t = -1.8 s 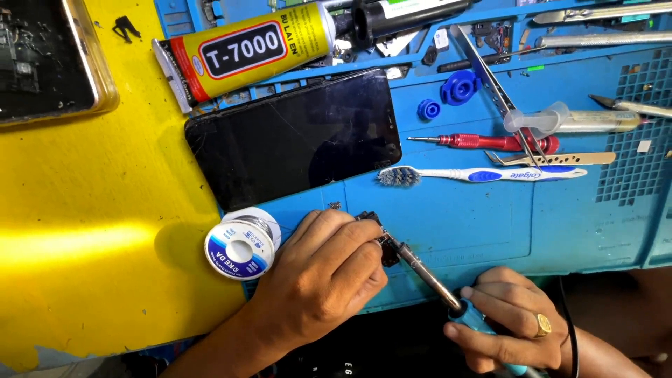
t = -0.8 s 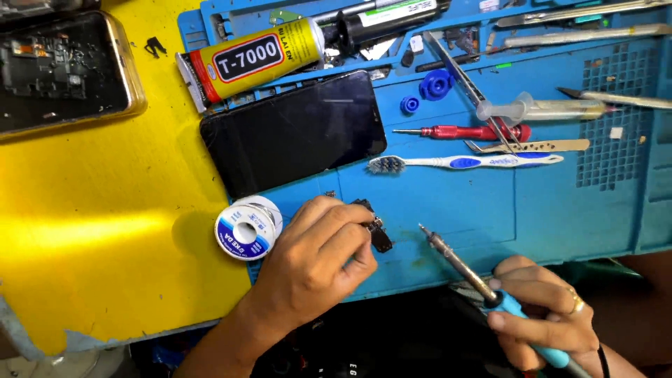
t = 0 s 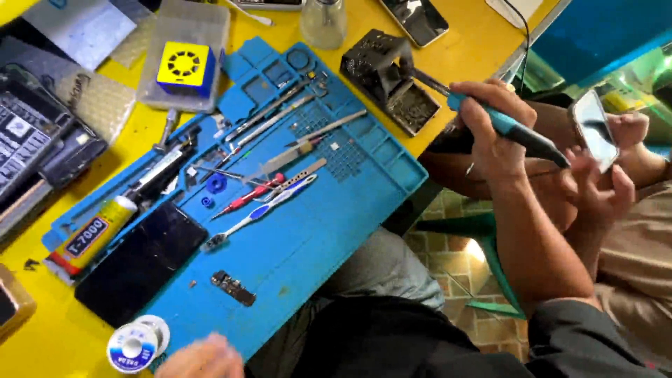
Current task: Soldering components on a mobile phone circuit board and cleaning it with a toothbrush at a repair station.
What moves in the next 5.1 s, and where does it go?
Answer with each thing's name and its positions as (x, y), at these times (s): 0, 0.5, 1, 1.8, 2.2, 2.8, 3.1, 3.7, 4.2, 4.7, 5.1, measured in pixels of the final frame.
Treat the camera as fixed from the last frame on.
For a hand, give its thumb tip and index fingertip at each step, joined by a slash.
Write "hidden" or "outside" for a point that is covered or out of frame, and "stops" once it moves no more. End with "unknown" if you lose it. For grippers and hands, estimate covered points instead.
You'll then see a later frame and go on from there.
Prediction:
blue-handled soldering iron: (478, 111) (450, 87) (417, 84) stops
small black circuit board: (233, 288) (233, 288) (233, 288) (233, 288) (233, 288) (229, 293) (240, 328) (237, 334) (228, 320) (218, 324) (223, 318)
white and blue solder wire spool: (135, 345) (135, 345) (135, 345) (81, 217) (167, 120) (172, 125) stops
white and blue toothbrush: (259, 212) (259, 212) (259, 212) (259, 212) (259, 212) (259, 212) (259, 212) (259, 212) (259, 212) (259, 212) (243, 219)
right hand: (466, 98)/(453, 89) (432, 78)/(442, 66) (410, 167)/(421, 160) (292, 272)/(291, 267) (295, 270)/(294, 264) (275, 285)/(261, 270) (262, 306)/(258, 305) (255, 312)/(252, 306) (252, 322)/(251, 309) (292, 189)/(274, 180) (254, 214)/(247, 209)

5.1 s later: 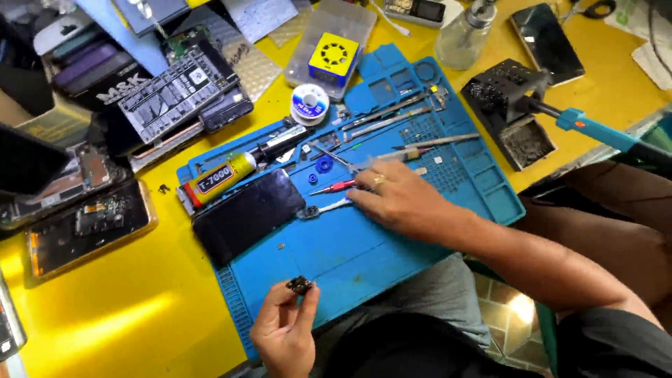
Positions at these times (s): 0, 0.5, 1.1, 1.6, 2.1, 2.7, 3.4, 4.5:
small black circuit board: (299, 286) (305, 284) (309, 278) (302, 279) (301, 282) (401, 310) (358, 292) (325, 284)
white and blue toothbrush: (341, 204) (423, 94) (525, 9) (524, 19) (526, 15) (579, 293) (405, 274) (380, 229)
left hand: (315, 295)/(305, 291) (319, 290)/(310, 287) (322, 289)/(313, 286) (318, 289)/(311, 281) (322, 295)/(314, 288) (412, 325)/(412, 321) (370, 313)/(372, 310) (344, 298)/(340, 295)
right hand: (358, 202)/(352, 195) (448, 99)/(435, 88) (547, 14)/(537, 28) (541, 20)/(544, 58) (549, 30)/(548, 50) (571, 289)/(568, 274) (398, 279)/(391, 273) (372, 235)/(367, 235)

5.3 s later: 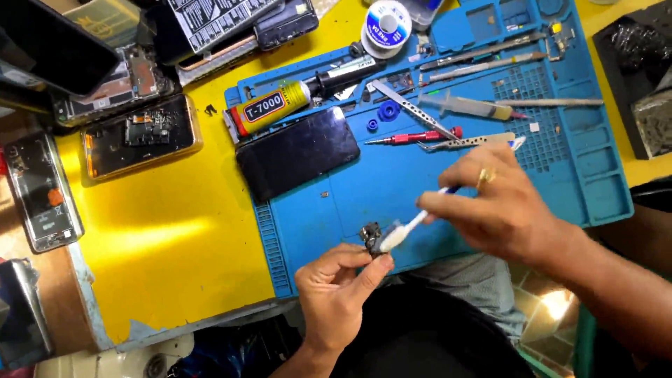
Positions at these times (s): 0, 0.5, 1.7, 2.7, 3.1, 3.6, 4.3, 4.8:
small black circuit board: (372, 237) (373, 240) (379, 233) (373, 240) (390, 239) (388, 234) (388, 228) (402, 239)
white and blue toothbrush: (439, 200) (465, 188) (439, 209) (476, 192) (451, 219) (444, 209) (446, 211) (497, 228)
left hand: (389, 264)/(380, 262) (384, 262)/(374, 262) (387, 259)/(377, 254) (378, 263)/(373, 259) (394, 264)/(386, 257) (392, 265)/(384, 254) (409, 255)/(406, 229) (415, 260)/(419, 244)
right hand: (421, 221)/(415, 215) (445, 194)/(440, 194) (428, 213)/(427, 211) (474, 184)/(460, 185) (442, 219)/(438, 209) (429, 218)/(427, 218) (431, 222)/(428, 221) (438, 239)/(426, 223)

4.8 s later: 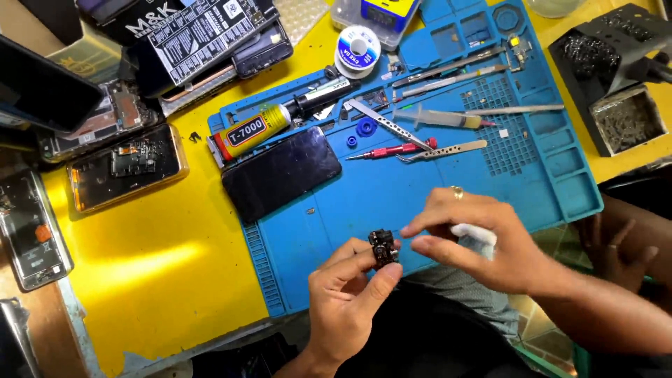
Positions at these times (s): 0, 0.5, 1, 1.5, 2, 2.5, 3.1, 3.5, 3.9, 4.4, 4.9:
small black circuit board: (383, 248) (397, 259) (396, 255) (395, 254) (398, 254) (393, 246) (390, 240) (388, 234) (381, 238) (384, 237) (386, 243)
white and blue toothbrush: (469, 231) (472, 229) (472, 243) (477, 232) (464, 244) (453, 233) (454, 209) (448, 207) (434, 218) (435, 211) (431, 223)
left hand: (397, 268)/(399, 252) (408, 282)/(413, 262) (408, 279)/(412, 257) (407, 271)/(408, 253) (407, 267)/(404, 252) (406, 267)/(407, 248) (407, 263)/(407, 240) (403, 259)/(404, 245) (397, 261)/(396, 250) stops
right hand: (416, 245)/(404, 232) (413, 257)/(405, 252) (424, 247)/(404, 244) (422, 248)/(416, 242) (411, 255)/(412, 253) (448, 244)/(415, 211) (439, 227)/(429, 220) (429, 228)/(421, 218) (419, 226)/(414, 225) (419, 223)/(415, 221) (416, 226)/(413, 219)

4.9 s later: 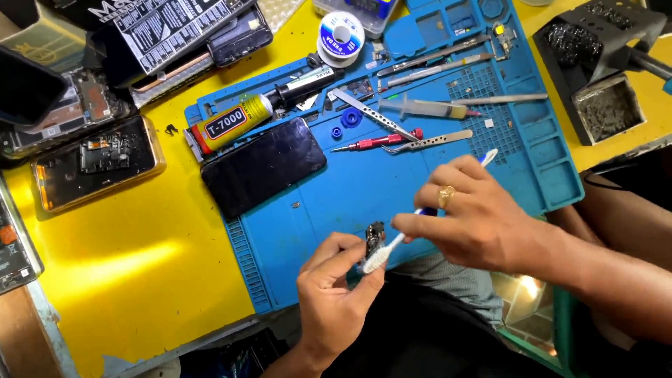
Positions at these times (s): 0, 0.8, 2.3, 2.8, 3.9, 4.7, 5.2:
small black circuit board: (375, 237) (369, 234) (370, 237) (364, 247) hidden hidden hidden
white and blue toothbrush: (420, 216) (420, 215) (422, 217) (465, 179) (548, 269) (612, 258) (596, 244)
right hand: (405, 219)/(401, 213) (407, 218)/(403, 212) (408, 221)/(404, 213) (461, 178)/(448, 175) (509, 265)/(502, 240) (507, 250)/(492, 245) (583, 248)/(557, 247)

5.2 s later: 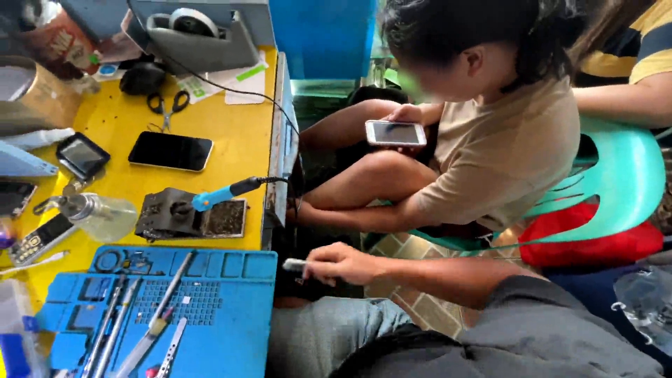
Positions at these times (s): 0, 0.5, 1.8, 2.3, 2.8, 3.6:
white and blue toothbrush: (300, 266) (325, 243) outside outside outside (132, 335)
right hand: (310, 266)/(307, 279) (330, 245)/(335, 253) outside outside outside (150, 374)/(137, 377)

